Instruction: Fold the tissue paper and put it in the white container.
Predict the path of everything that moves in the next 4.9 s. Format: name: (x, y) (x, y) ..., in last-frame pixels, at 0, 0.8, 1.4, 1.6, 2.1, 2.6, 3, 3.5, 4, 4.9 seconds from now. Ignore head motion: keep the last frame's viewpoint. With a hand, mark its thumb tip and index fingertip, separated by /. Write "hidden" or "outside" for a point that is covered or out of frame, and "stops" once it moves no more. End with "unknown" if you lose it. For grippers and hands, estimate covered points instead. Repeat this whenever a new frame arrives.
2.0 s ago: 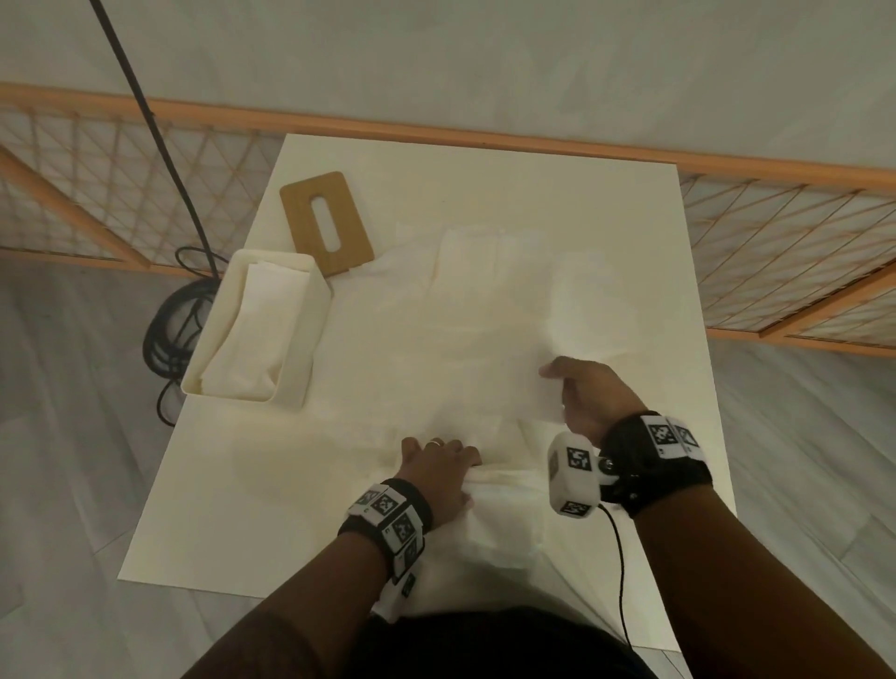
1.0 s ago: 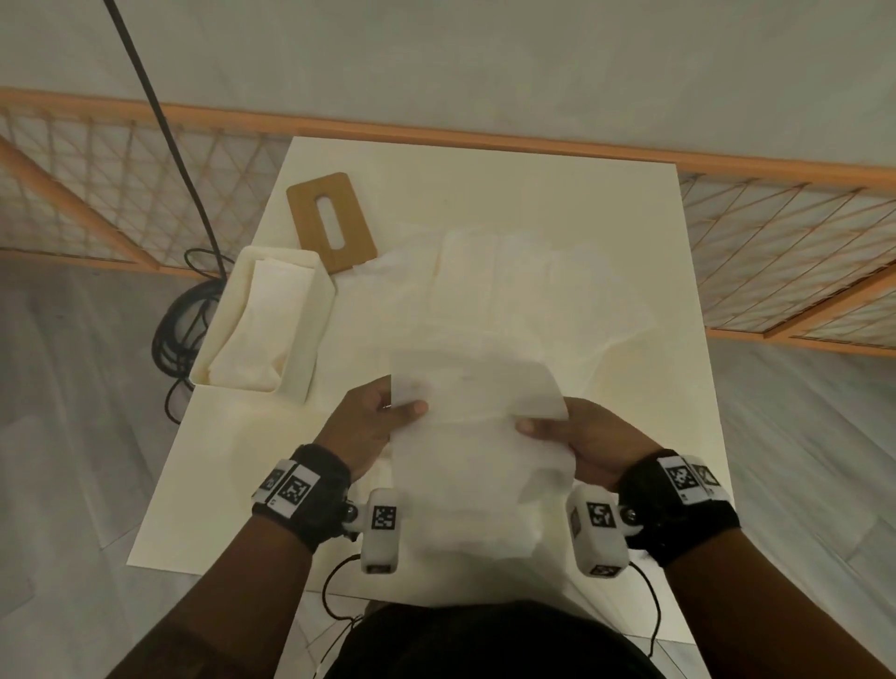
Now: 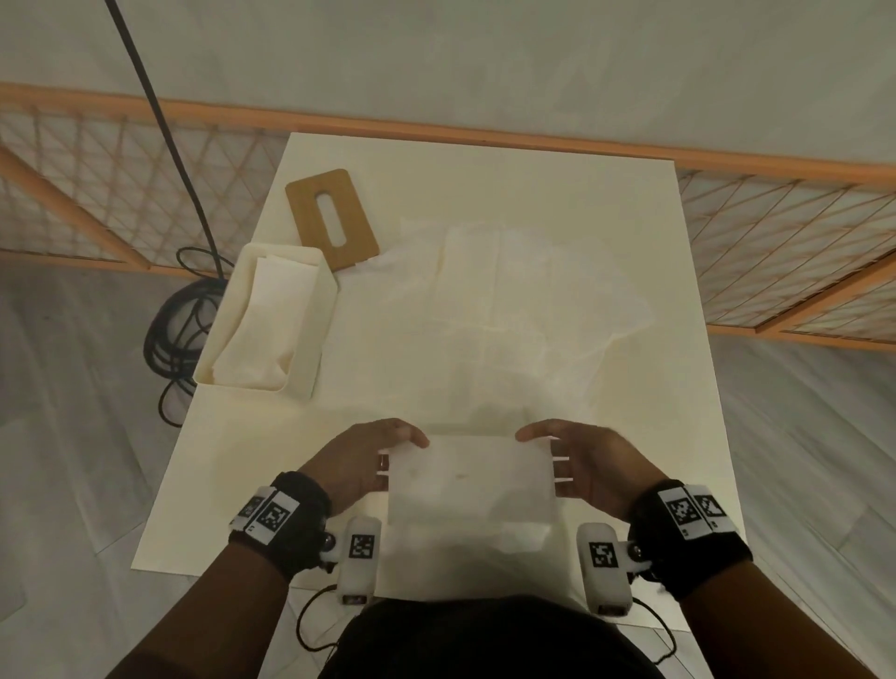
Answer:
white tissue sheet: (470, 479) (503, 489) hidden hidden hidden hidden hidden hidden hidden hidden
stack of folded white tissues: (469, 538) (505, 503) (484, 454) (495, 447) (500, 420) (493, 431) (501, 441) (508, 476) (501, 465) (513, 462)
left hand: (418, 446)/(424, 447) (479, 512)/(466, 459) (474, 459)/(474, 461) (471, 425)/(462, 430) (469, 407)/(467, 397) (478, 434)/(455, 426) (482, 469)/(473, 444) (450, 473)/(457, 445) (458, 494)/(450, 459) (462, 481)/(458, 442)
right hand: (547, 440)/(518, 443) (538, 466)/(548, 449) (498, 452)/(490, 480) (493, 437)/(497, 429) (506, 422)/(525, 409) (501, 429)/(534, 404) (499, 453)/(528, 431) (548, 441)/(533, 428) (539, 508)/(551, 455) (545, 483)/(550, 458)

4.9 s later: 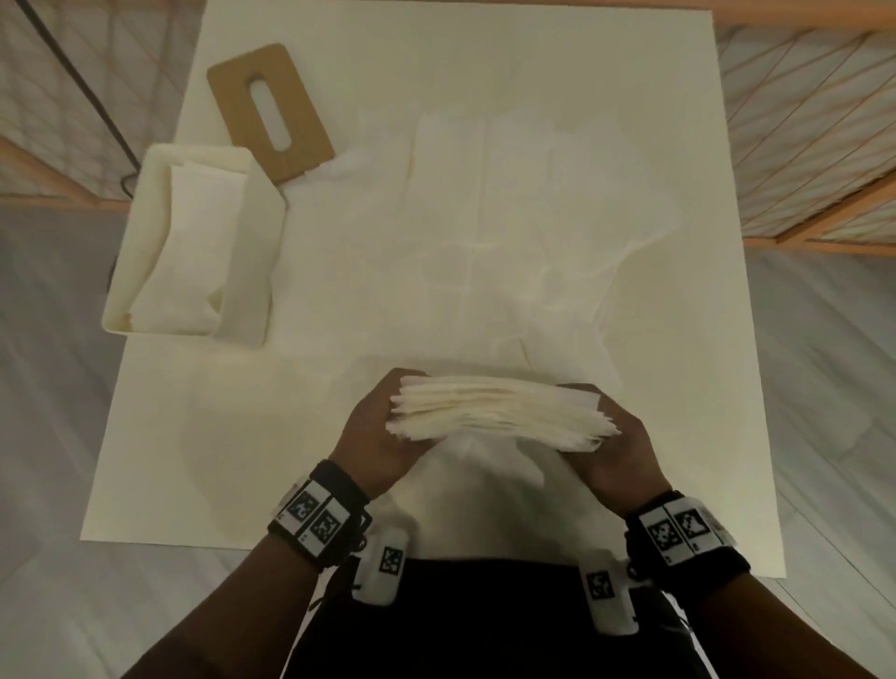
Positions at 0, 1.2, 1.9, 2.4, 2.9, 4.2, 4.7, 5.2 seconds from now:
stack of folded white tissues: (501, 412) (350, 333) (148, 226) (163, 239) (189, 241) stops
white tissue sheet: hidden hidden hidden hidden hidden (492, 256) (541, 256) (525, 297)
left hand: (445, 431)/(438, 386) (326, 291)/(315, 234) (135, 276)/(114, 239) (200, 297)/(180, 284) (227, 318)/(186, 270) (455, 353)/(413, 293) (405, 222)/(432, 249) (477, 292)/(463, 292)
right hand: (543, 431)/(550, 401) (366, 324)/(373, 217) (190, 202)/(159, 171) (190, 215)/(163, 190) (184, 243)/(170, 174) (506, 242)/(528, 271) (623, 280)/(600, 267) (595, 242)/(559, 264)

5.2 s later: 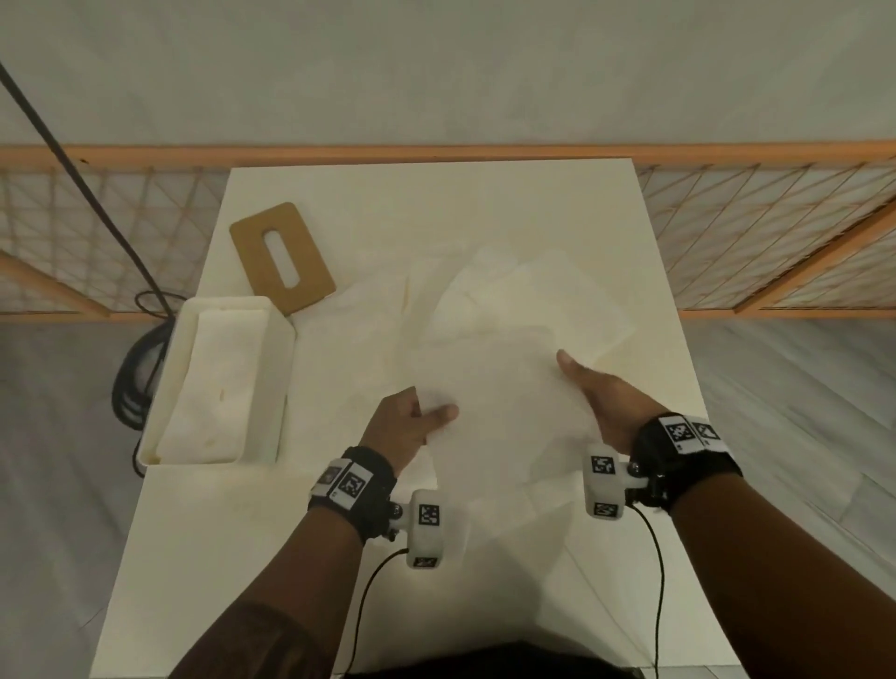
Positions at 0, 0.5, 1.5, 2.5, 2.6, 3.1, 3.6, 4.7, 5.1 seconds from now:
white tissue sheet: (504, 409) (476, 420) (490, 448) hidden hidden hidden hidden hidden hidden
white tissue sheet: hidden hidden (573, 363) (516, 402) (501, 406) (491, 473) (478, 455) stops
left hand: (462, 409)/(451, 405) (424, 425)/(424, 412) (429, 434)/(435, 427) (464, 413)/(451, 366) (444, 417)/(449, 380) (405, 465)/(437, 459) (420, 458)/(411, 437) (425, 448)/(427, 441) (431, 440)/(424, 431)
right hand: (556, 361)/(530, 377) (535, 406)/(535, 399) (603, 355)/(610, 359) (587, 403)/(588, 365) (574, 407)/(577, 368) (571, 446)/(547, 448) (525, 423)/(518, 399) (550, 344)/(561, 342) (590, 329)/(588, 340)

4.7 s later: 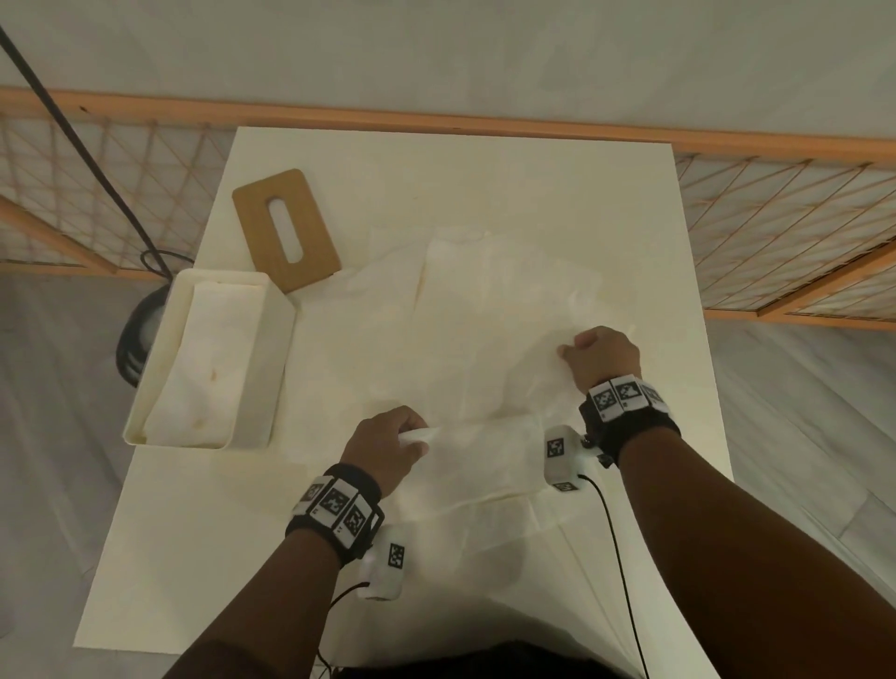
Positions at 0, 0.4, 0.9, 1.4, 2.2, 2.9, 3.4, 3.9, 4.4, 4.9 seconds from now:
white tissue sheet: (539, 343) (540, 332) (536, 398) (470, 462) (478, 468) (453, 457) (453, 457) hidden hidden hidden
white tissue sheet: hidden hidden hidden hidden hidden (475, 316) (463, 320) (500, 477) (476, 460) (486, 459)
left hand: (423, 445)/(425, 438) (430, 437)/(423, 427) (490, 391)/(466, 318) (412, 404)/(418, 392) (413, 459)/(411, 450) (410, 440)/(409, 422) (412, 439)/(407, 420) (452, 383)/(454, 365) (411, 447)/(419, 429) (439, 455)/(432, 434)
right hand: (563, 344)/(575, 343) (611, 337)/(607, 346) (608, 339)/(574, 368) (513, 503)/(536, 432) (545, 487)/(558, 480) (493, 350)/(502, 355) (481, 329)/(490, 345) (532, 450)/(546, 442) (538, 440)/(542, 421) (574, 386)/(607, 376)

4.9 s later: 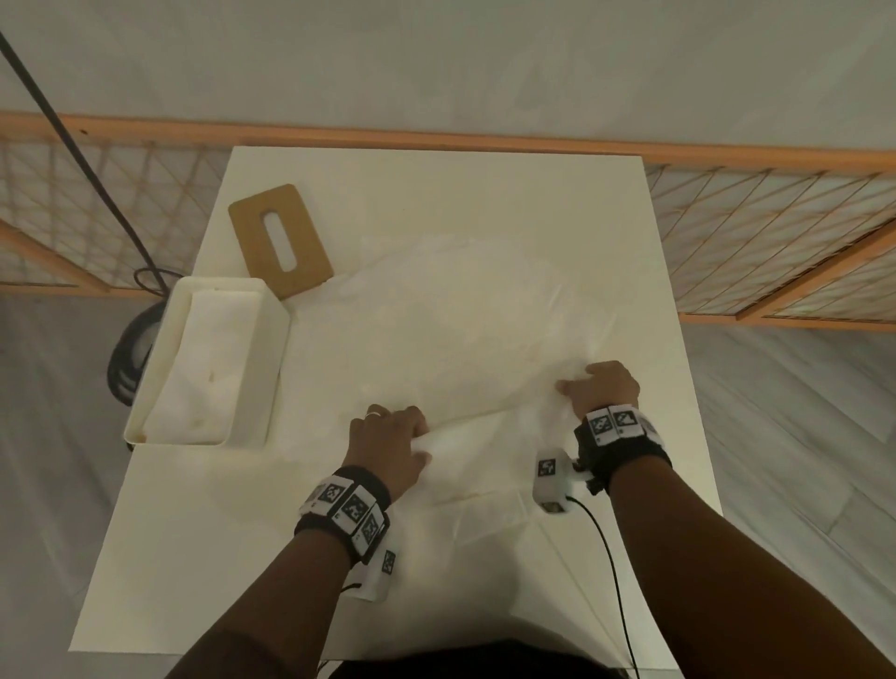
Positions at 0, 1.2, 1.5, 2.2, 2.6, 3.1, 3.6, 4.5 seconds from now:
white tissue sheet: (539, 367) (491, 430) (474, 421) (469, 461) (457, 459) (469, 451) (454, 457) hidden
white tissue sheet: hidden hidden hidden hidden hidden hidden (473, 332) (543, 448)
left hand: (431, 449)/(423, 429) (437, 412)/(439, 396) (412, 432)/(423, 417) (390, 457)/(420, 443) (412, 443)/(404, 425) (418, 456)/(414, 437) (418, 458)/(416, 431) (469, 391)/(486, 386)
right hand: (558, 380)/(589, 371) (570, 373)/(525, 410) (530, 423)/(517, 412) (555, 436)/(523, 432) (511, 437)/(509, 419) (512, 410)/(509, 398) (487, 334)/(500, 331) (623, 401)/(587, 398)

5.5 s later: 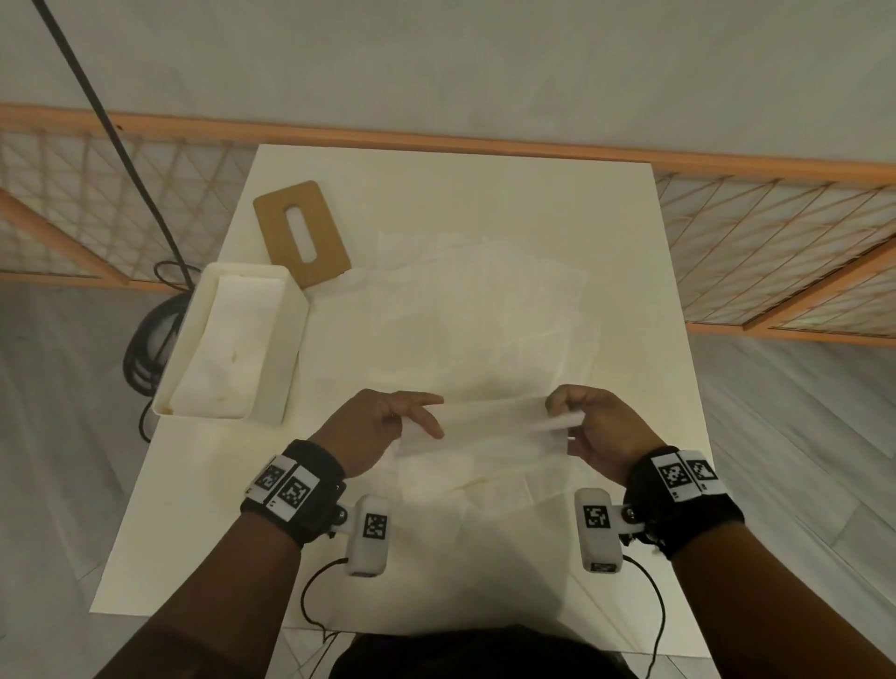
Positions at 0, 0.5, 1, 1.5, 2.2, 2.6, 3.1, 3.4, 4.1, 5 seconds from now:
white tissue sheet: (487, 434) (485, 437) (462, 435) (462, 435) hidden hidden hidden hidden hidden hidden
white tissue sheet: hidden hidden (467, 325) (467, 325) (501, 397) (479, 408) (476, 439) stops
left hand: (391, 433)/(438, 431) (429, 437)/(438, 436) (425, 447)/(433, 444) (432, 427)/(424, 429) (458, 371)/(456, 368) (417, 393)/(437, 383) (426, 412)/(430, 414) (426, 427)/(418, 405) (411, 413)/(410, 418) (443, 444)/(445, 416)
right hand: (555, 420)/(543, 417) (537, 421)/(527, 399) (478, 350)/(502, 363) (535, 329)/(539, 343) (546, 369)/(527, 364) (552, 400)/(537, 391) (529, 398)/(516, 405) (525, 419)/(520, 396) (522, 392)/(526, 396) (536, 329)/(529, 343)

